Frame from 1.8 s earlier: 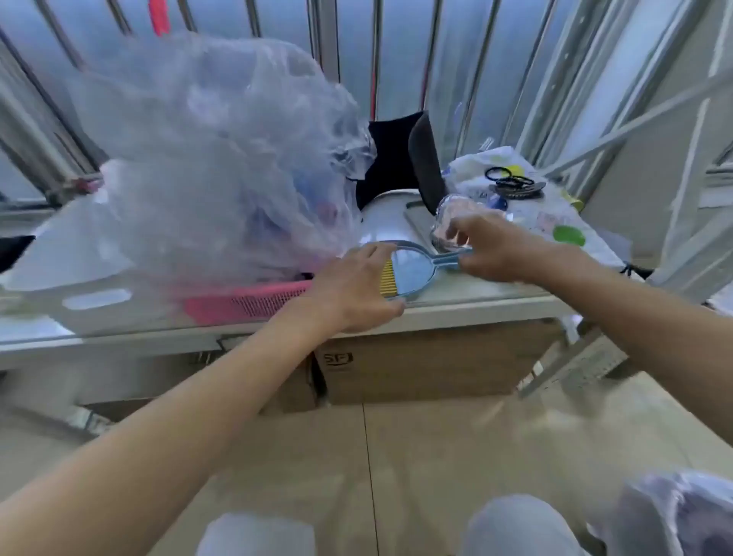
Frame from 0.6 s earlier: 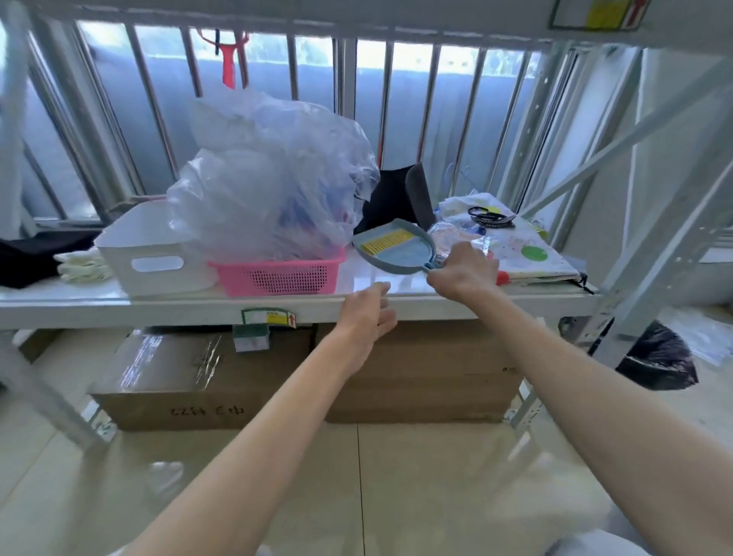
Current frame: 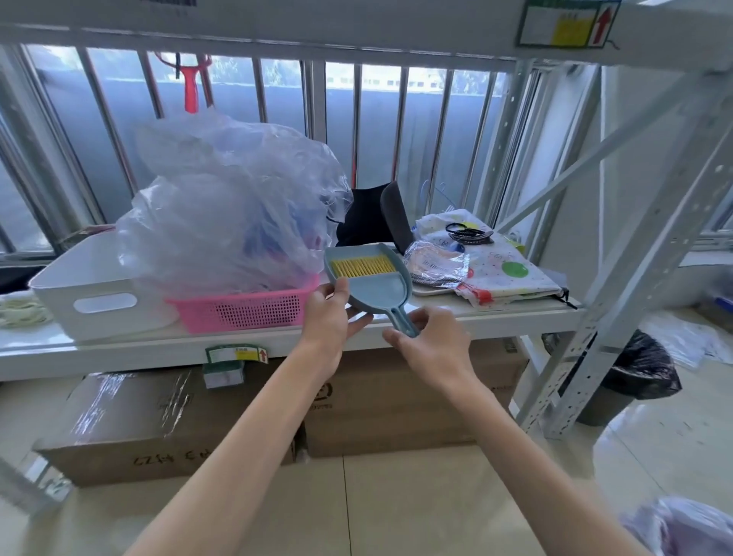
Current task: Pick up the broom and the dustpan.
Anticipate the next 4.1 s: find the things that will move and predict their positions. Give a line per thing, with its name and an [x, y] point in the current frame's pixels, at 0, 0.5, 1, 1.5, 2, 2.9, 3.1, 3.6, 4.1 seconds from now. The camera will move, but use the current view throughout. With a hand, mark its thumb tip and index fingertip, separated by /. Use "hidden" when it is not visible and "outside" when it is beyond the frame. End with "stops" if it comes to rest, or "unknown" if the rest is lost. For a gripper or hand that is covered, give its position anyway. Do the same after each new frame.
small blue hand broom with yellow bristles: [373, 283] [387, 282] [412, 283] [402, 286] [472, 263] [441, 279] stops
small blue dustpan: [369, 279] [383, 274] [410, 271] [399, 274] [374, 294] [371, 313] [369, 312] [365, 308] [375, 306]
left hand: [342, 281]/[352, 283] [350, 292]/[366, 283] [368, 295]/[378, 277] [360, 298]/[370, 280] [356, 306]/[360, 303] [376, 327]/[359, 322] [379, 333]/[361, 326] [375, 326]/[364, 321] [380, 321]/[364, 305]
right hand: [384, 326]/[402, 327] [411, 331]/[408, 332] [417, 331]/[421, 339] [417, 338]/[420, 361] [476, 318]/[472, 328] [447, 313]/[447, 318] stops

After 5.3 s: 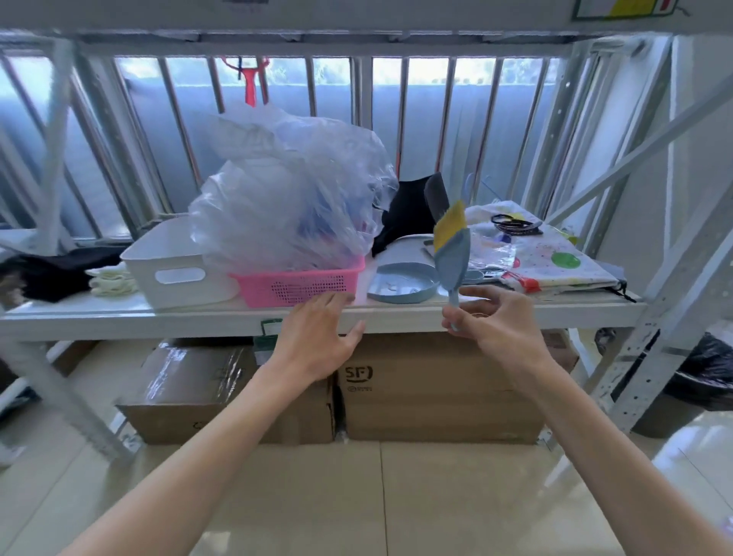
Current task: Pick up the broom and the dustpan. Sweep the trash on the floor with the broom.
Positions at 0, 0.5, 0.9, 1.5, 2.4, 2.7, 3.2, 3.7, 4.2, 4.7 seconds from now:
small blue hand broom with yellow bristles: [451, 252] [235, 344] [140, 450] [129, 457] [107, 446] [96, 432] [117, 417] [103, 440] [92, 438] [114, 417]
left hand: [365, 319]/[354, 293] [159, 341]/[140, 317] [31, 379]/[5, 362] [58, 374]/[9, 369] [58, 369]/[38, 365] stops
right hand: [441, 307]/[455, 295] [248, 402]/[260, 386] [164, 489]/[183, 477] [150, 490]/[147, 487] [111, 465]/[118, 469] [108, 454]/[96, 459] [117, 442]/[114, 442] [110, 472]/[100, 472] [105, 460]/[98, 468] [117, 439]/[110, 444]

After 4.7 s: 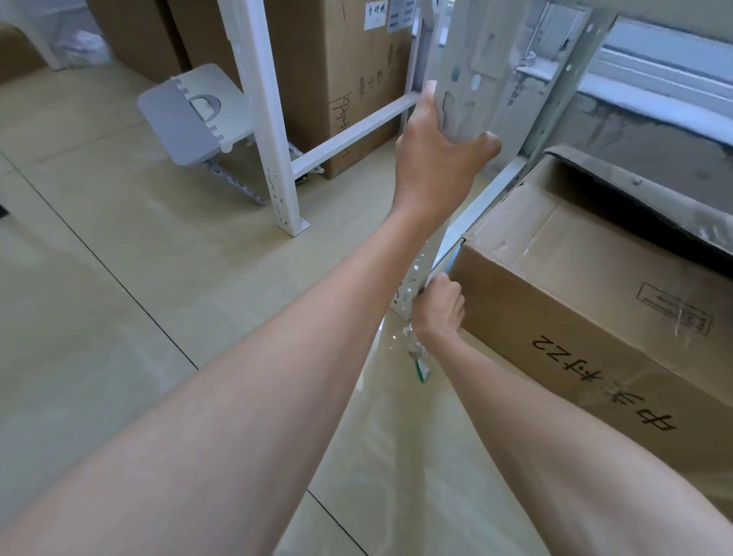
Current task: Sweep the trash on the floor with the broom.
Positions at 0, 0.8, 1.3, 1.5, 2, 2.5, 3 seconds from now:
small blue hand broom with yellow bristles: [447, 261] [438, 282] [447, 270] [449, 287] [440, 283] [458, 305] [449, 306]
left hand: [484, 144]/[461, 116] [490, 140]/[462, 115] [489, 142]/[461, 108] [493, 141]/[467, 107] [493, 138]/[470, 108] [500, 135]/[473, 98] [497, 138]/[463, 112]
right hand: [437, 293]/[427, 295] [449, 309]/[445, 329] [441, 302]/[435, 319] [446, 333]/[448, 336] [441, 322]/[434, 316] [450, 341]/[464, 342] [458, 338]/[458, 352]

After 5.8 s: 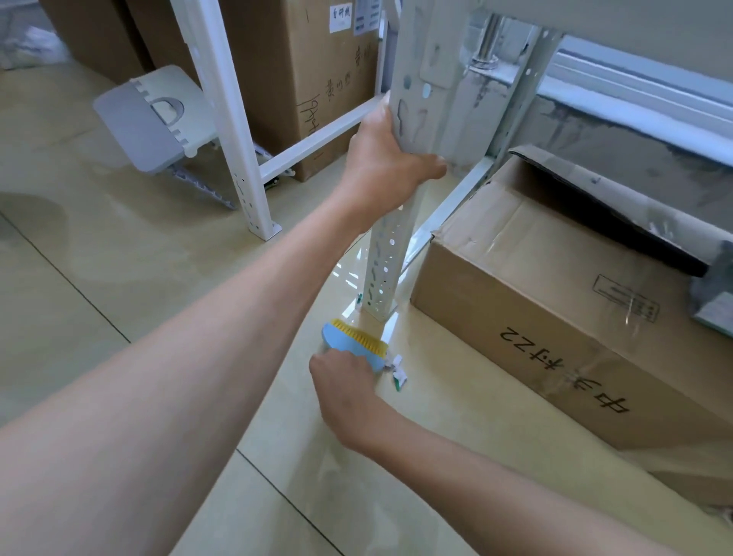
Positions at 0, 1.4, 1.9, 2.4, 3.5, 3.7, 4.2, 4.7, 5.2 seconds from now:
small blue hand broom with yellow bristles: [355, 344] hidden [342, 325] [331, 303] [318, 336] [329, 340] [369, 364] [417, 381] [462, 411]
white and green paper scraps: [396, 371] [396, 371] [396, 371] [396, 371] [396, 371] [400, 369] [411, 364] hidden hidden
left hand: [449, 166]/[425, 116] [447, 162]/[422, 117] [448, 160]/[419, 114] [447, 161]/[420, 113] [449, 161]/[422, 118] [449, 161]/[420, 117] [444, 168]/[424, 116] [452, 161]/[411, 106] [442, 203]/[395, 141]

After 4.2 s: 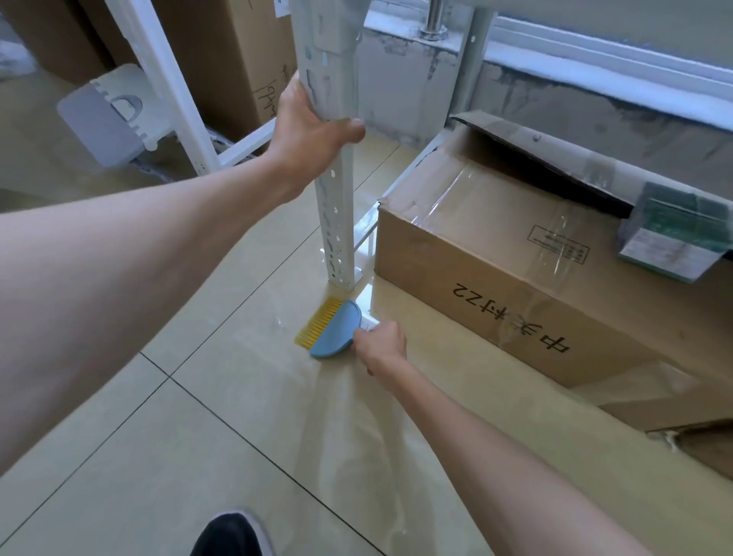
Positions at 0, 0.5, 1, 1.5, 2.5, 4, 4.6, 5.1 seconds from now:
small blue hand broom with yellow bristles: [332, 328] [379, 341] [421, 365] [460, 389] [527, 418] [647, 480] [709, 517] [729, 523]
left hand: [363, 131]/[336, 83] [371, 124]/[329, 76] [366, 164]/[314, 110] [599, 336]/[614, 271] [607, 345]/[660, 295] [605, 350]/[655, 295] [609, 345]/[655, 295] [690, 387]/outside
right hand: [359, 336]/[358, 343] [401, 348]/[404, 356] [446, 377]/[449, 381] [485, 391]/[493, 395] [562, 433]/[568, 439] [696, 505]/[701, 514] outside outside

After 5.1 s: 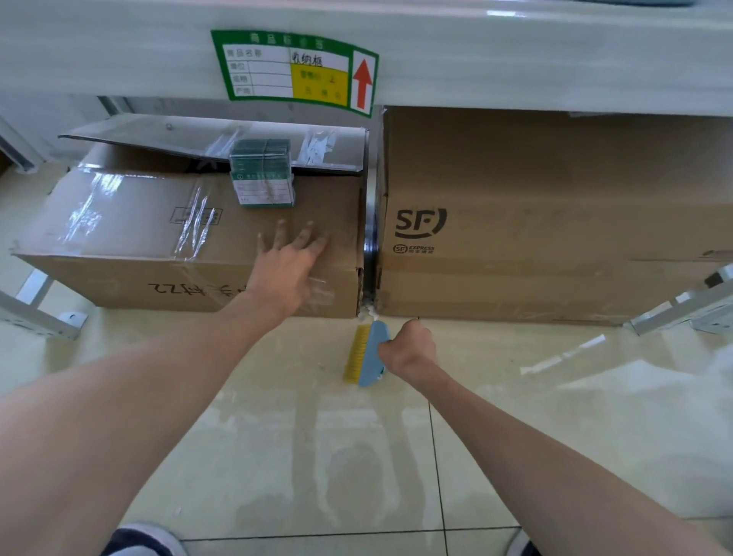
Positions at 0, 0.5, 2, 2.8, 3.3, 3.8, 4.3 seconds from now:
small blue hand broom with yellow bristles: [369, 353] [370, 352] [368, 260] [374, 329] [368, 274] [370, 278] [370, 323]
crumpled white paper scrap: [366, 312] [366, 312] hidden [362, 353] [354, 354] [354, 354] [361, 367]
left hand: [312, 280]/[325, 228] [338, 282]/[343, 223] [333, 277]/[339, 223] stops
right hand: [388, 344]/[397, 345] [384, 345]/[393, 345] [372, 301]/[369, 282] [375, 359]/[378, 355] [361, 311]/[363, 300] [379, 310]/[377, 295] [370, 342]/[377, 337]

